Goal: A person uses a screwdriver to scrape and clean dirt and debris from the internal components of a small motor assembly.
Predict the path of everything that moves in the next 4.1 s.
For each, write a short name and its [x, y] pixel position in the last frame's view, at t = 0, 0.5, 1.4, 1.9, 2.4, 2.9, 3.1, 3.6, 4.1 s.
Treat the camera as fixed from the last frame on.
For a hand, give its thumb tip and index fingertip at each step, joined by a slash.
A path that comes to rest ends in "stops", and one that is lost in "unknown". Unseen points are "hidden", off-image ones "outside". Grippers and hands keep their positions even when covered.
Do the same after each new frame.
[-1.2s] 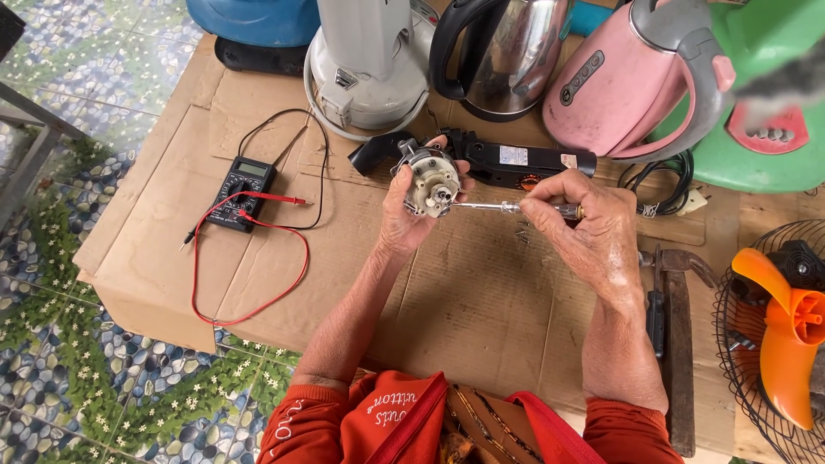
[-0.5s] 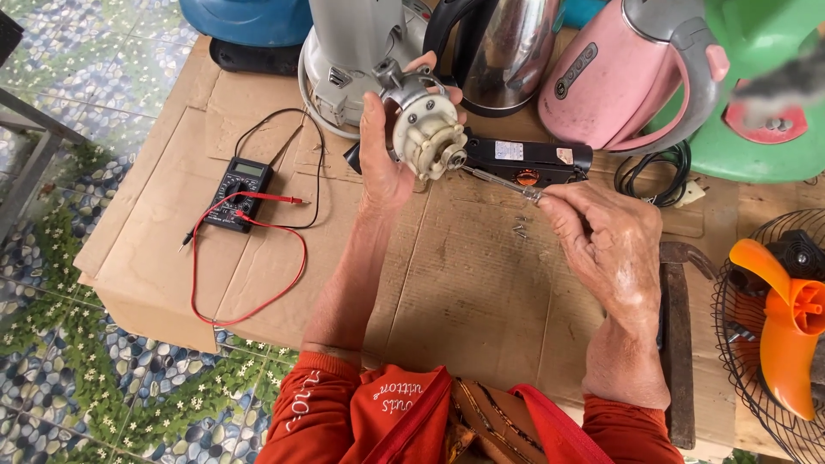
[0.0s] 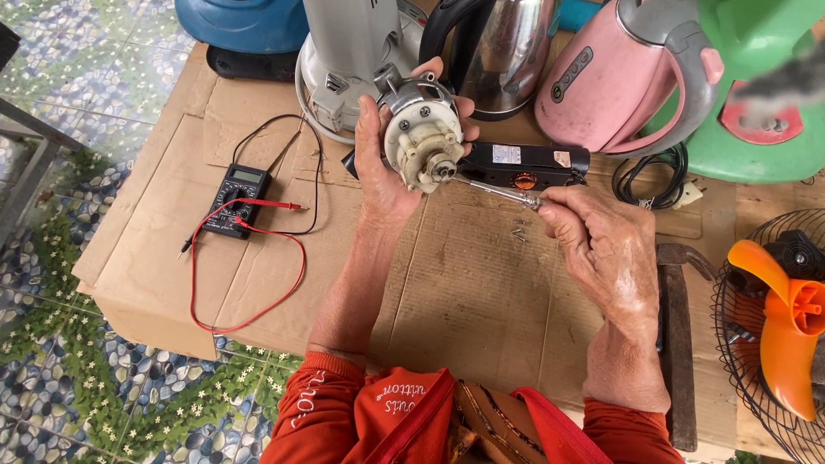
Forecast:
small motor assembly with white plastic gearbox: [421, 139] [420, 137] [450, 136] [450, 127] [454, 138] [453, 134] [451, 134] [471, 143] [464, 136]
screwdriver with clear handle: [532, 200] [535, 207] [519, 191] [549, 193] [554, 217] [550, 209] [559, 195] [549, 182] [571, 196]
left hand: [361, 99]/[438, 65] [345, 100]/[428, 64] [412, 88]/[457, 86] [410, 76]/[434, 75] [410, 90]/[450, 77] [397, 113]/[424, 77] [399, 123]/[410, 105] [433, 99]/[468, 85] [418, 97]/[483, 89]
right hand: [547, 201]/[542, 200] [546, 208]/[551, 196] [546, 204]/[530, 191] [575, 213]/[565, 191] [566, 222]/[548, 220] [559, 220]/[545, 218] [569, 197]/[577, 189] [580, 181]/[571, 181] [562, 207]/[580, 187]

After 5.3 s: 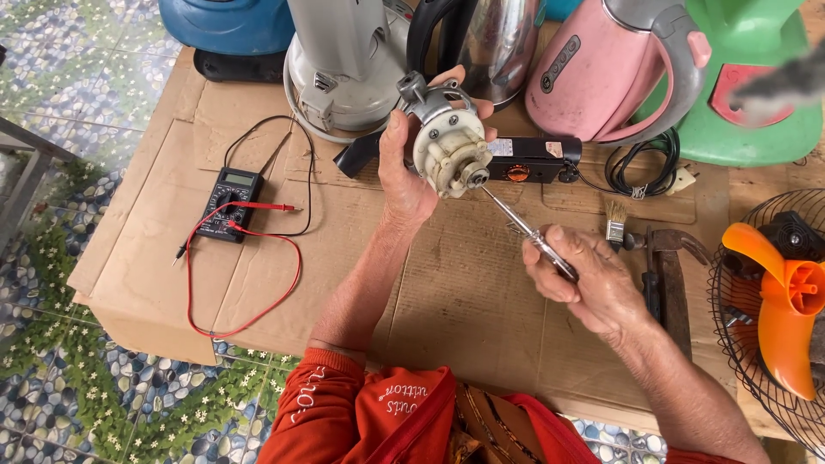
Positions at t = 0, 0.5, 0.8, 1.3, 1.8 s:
screwdriver with clear handle: [534, 236] [530, 251] [546, 231] [560, 205] [548, 200]
left hand: [397, 114]/[461, 77] [409, 127]/[463, 81] [415, 116]/[461, 94] [421, 103]/[454, 77] [423, 96]/[465, 84]
right hand: [554, 232]/[528, 262] [550, 251]/[521, 274] [563, 234]/[541, 247] [553, 217]/[578, 194] [572, 203]/[562, 195]

